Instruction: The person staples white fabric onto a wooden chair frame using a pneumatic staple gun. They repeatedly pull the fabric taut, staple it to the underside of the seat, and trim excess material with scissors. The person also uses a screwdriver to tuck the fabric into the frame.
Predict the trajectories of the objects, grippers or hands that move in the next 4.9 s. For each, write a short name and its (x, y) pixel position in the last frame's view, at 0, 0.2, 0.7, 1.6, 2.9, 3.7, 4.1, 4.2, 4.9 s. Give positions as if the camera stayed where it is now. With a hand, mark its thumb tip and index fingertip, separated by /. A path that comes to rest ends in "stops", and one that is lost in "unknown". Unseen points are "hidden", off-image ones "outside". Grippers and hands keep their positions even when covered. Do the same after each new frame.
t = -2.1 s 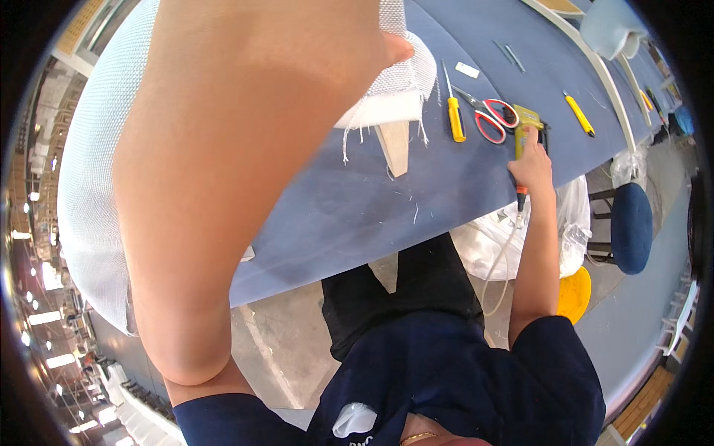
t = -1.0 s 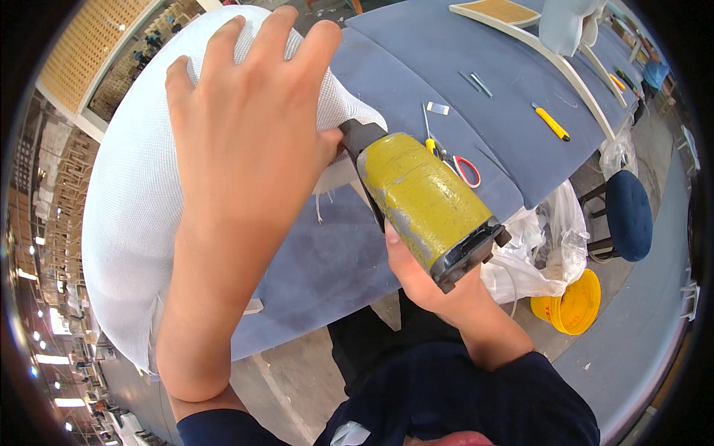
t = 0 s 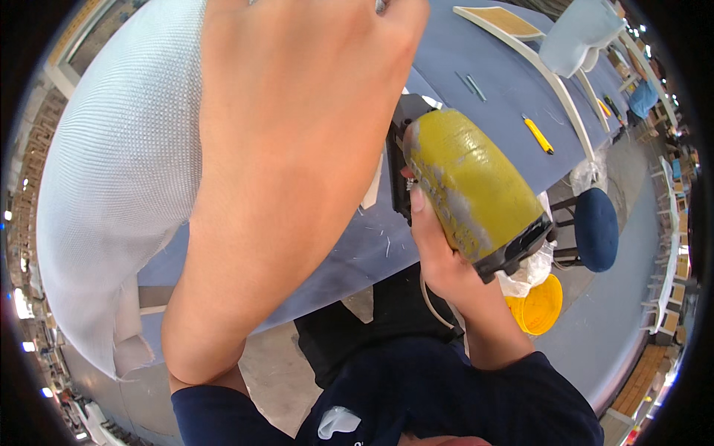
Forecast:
yellow pneumatic staple gun: (469, 187) (475, 172) (487, 151) (488, 163) (485, 172) stops
wooden chair with white fabric seat: (156, 145) (159, 149) (155, 165) (277, 104) (239, 113) (244, 103) (198, 112) (198, 112) (209, 111)
left hand: (365, 75)/(402, 13) (370, 75)/(400, 20) (371, 78)/(391, 30) (321, 117)/(347, 30) (317, 92)/(361, 8) (309, 71)/(336, 4) (351, 197)/(330, 174) (363, 173)/(320, 150) (402, 24)/outside
right hand: (414, 197)/(411, 173) (419, 185)/(415, 160) (416, 172)/(416, 152) (487, 194)/(493, 163) (388, 178)/(382, 149) (345, 170)/(352, 94) (414, 223)/(410, 209) (420, 230)/(416, 220) (415, 224)/(413, 218)

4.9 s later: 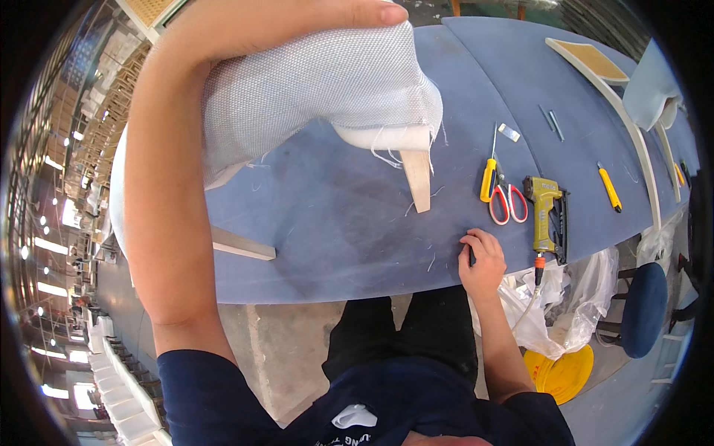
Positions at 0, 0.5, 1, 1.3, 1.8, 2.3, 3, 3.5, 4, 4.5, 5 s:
yellow pneumatic staple gun: (546, 212) (546, 212) (544, 204) (544, 202) (522, 187) (469, 182) (458, 177) (454, 157) (502, 186) (438, 173) (434, 173)
wooden chair with white fabric seat: (290, 95) (283, 94) (295, 111) (280, 115) (264, 103) (261, 98) (236, 90) (213, 92) (271, 90) (245, 88) (236, 86)
left hand: (433, 36)/outside (432, 88)/outside (391, 86)/outside (393, 84)/outside (382, 76)/outside (384, 86)/outside (378, 70)/outside (388, 66)/outside (405, 54)/outside (378, 77)/outside (363, 72)/outside
right hand: (468, 248)/(467, 241) (469, 248)/(467, 241) (534, 232)/(542, 214) (537, 228)/(551, 197) (513, 197)/(499, 175) (421, 195)/(439, 166) (410, 194)/(423, 176) (413, 177)/(426, 158) (452, 192)/(471, 162) (398, 190)/(409, 165) (391, 191)/(401, 168)

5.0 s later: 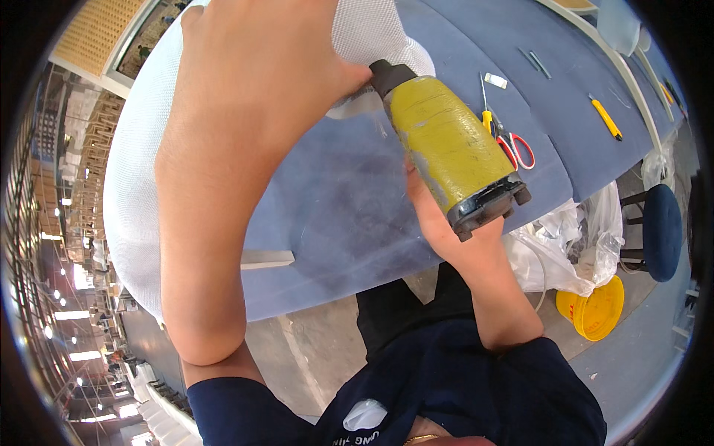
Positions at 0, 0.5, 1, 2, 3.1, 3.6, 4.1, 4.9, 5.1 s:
yellow pneumatic staple gun: (448, 145) (437, 144) (552, 144) (544, 138) stops
wooden chair with white fabric seat: (206, 106) (209, 108) (219, 104) (240, 98) (200, 209) (225, 209) (232, 218) (216, 183) (215, 178)
left hand: (343, 54)/outside (362, 44)/outside (380, 86)/(376, 36) (414, 129)/(386, 97) (224, 252)/(160, 216) (234, 245)/(218, 201) (236, 274)/(222, 230) (326, 237)/(281, 241) (346, 193)/(309, 194)
right hand: (405, 173)/(410, 146) (405, 169)/(405, 145) (548, 162)/(559, 141) (536, 158)/(543, 133) (534, 151)/(544, 129) stops

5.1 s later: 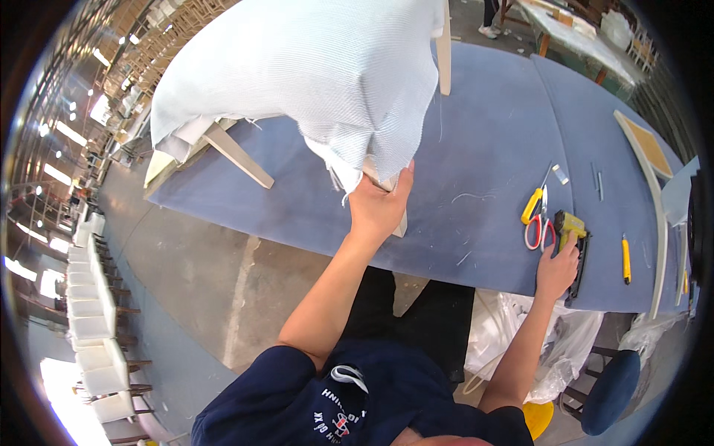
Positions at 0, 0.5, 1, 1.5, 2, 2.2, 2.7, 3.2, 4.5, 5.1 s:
yellow pneumatic staple gun: (572, 237) (572, 237) (572, 237) (577, 238) (348, 197) (347, 194) (364, 205) (370, 199) (449, 204) (449, 204)
wooden chair with white fabric seat: (324, 78) (292, 75) (272, 102) (268, 113) (264, 111) (262, 108) (262, 105) (263, 105) (285, 89) (272, 86)
left hand: (411, 165)/(381, 147) (355, 176)/(330, 150) (319, 130)/(302, 114) (288, 132)/(269, 112) (296, 142)/(283, 122) (295, 154)/(291, 138) (301, 154)/(297, 140) (303, 157)/(295, 139) (246, 96)/(222, 56) (222, 112)/(190, 72)
right hand: (555, 246)/(575, 232) (566, 246)/(581, 230) (474, 189)/(480, 167) (570, 243)/(585, 229) (340, 236)/(350, 201) (324, 237)/(326, 202) (322, 261)/(319, 228) (327, 243)/(321, 220) (379, 141)/(380, 133) (532, 217)/(547, 207)

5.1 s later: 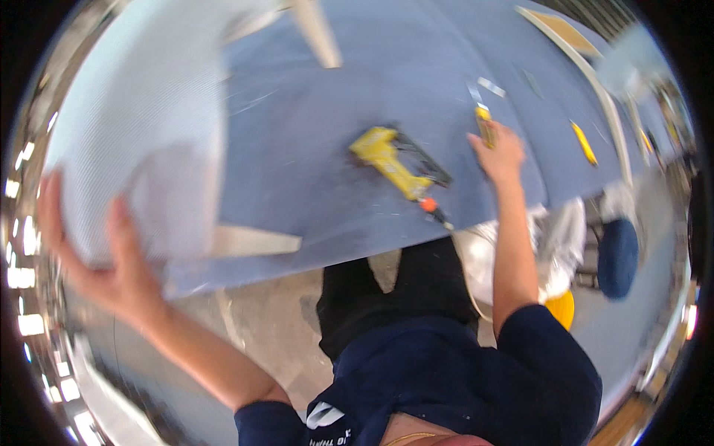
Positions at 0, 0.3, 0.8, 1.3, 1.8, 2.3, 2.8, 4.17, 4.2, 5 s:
yellow pneumatic staple gun: (396, 164) (396, 164) (396, 164) (396, 164) (396, 164) (387, 157) (282, 200) (360, 164) (387, 160) (420, 130)
wooden chair with white fabric seat: (151, 128) (129, 195) (163, 170) (142, 136) (123, 137) (135, 147) (148, 146) (146, 149) (149, 151) (169, 80)
left hand: (113, 190)/(61, 168) (95, 165)/(77, 150) (180, 65)/(162, 41) (166, 184)/(97, 225) (212, 166)/(113, 220) (213, 166)/(110, 217) (209, 197)/(111, 222) (201, 177)/(112, 217) (199, 176)/(113, 218) (169, 159)/(112, 206)
right hand: (476, 135)/(487, 120) (307, 160)/(290, 141) (203, 156)/(190, 132) (208, 144)/(193, 132) (314, 153)/(311, 131) (385, 155)/(384, 140) (286, 238)/(278, 207) (347, 186)/(346, 171) (368, 177)/(368, 163) (497, 123)/(496, 117)

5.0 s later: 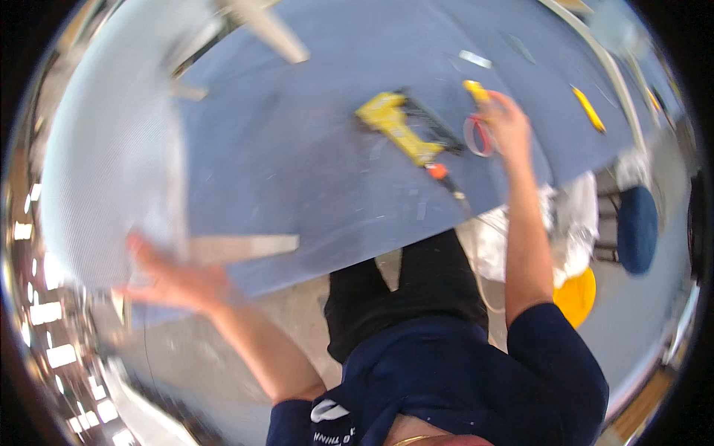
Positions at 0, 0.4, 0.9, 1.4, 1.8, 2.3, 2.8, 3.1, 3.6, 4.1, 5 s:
yellow-handled screwdriver: (477, 94) (381, 225) (297, 205) (296, 211) (311, 204) (276, 227) (280, 227) (278, 229) (291, 233) (292, 230) (314, 164)
wooden chair with white fabric seat: (123, 151) (128, 235) (117, 256) (114, 265) (112, 265) (122, 241) (122, 227) (120, 224) stops
left hand: (138, 233)/(109, 272) (146, 291)/(112, 257) (145, 278)/(102, 258) (131, 288)/(99, 260) (133, 294)/(95, 263) (144, 281)/(103, 261) (145, 285)/(114, 258) (143, 289)/(115, 257) (143, 284)/(115, 254) (143, 286)/(115, 256) (146, 273)/(117, 252)
right hand: (490, 104)/(489, 96) (400, 227)/(384, 191) (353, 216)/(339, 164) (333, 252)/(369, 169) (331, 258)/(389, 164) (316, 244)/(311, 212) (315, 239)/(309, 216) (310, 240)/(305, 219) (332, 246)/(331, 223) (331, 244)/(327, 217) (324, 174)/(320, 149)

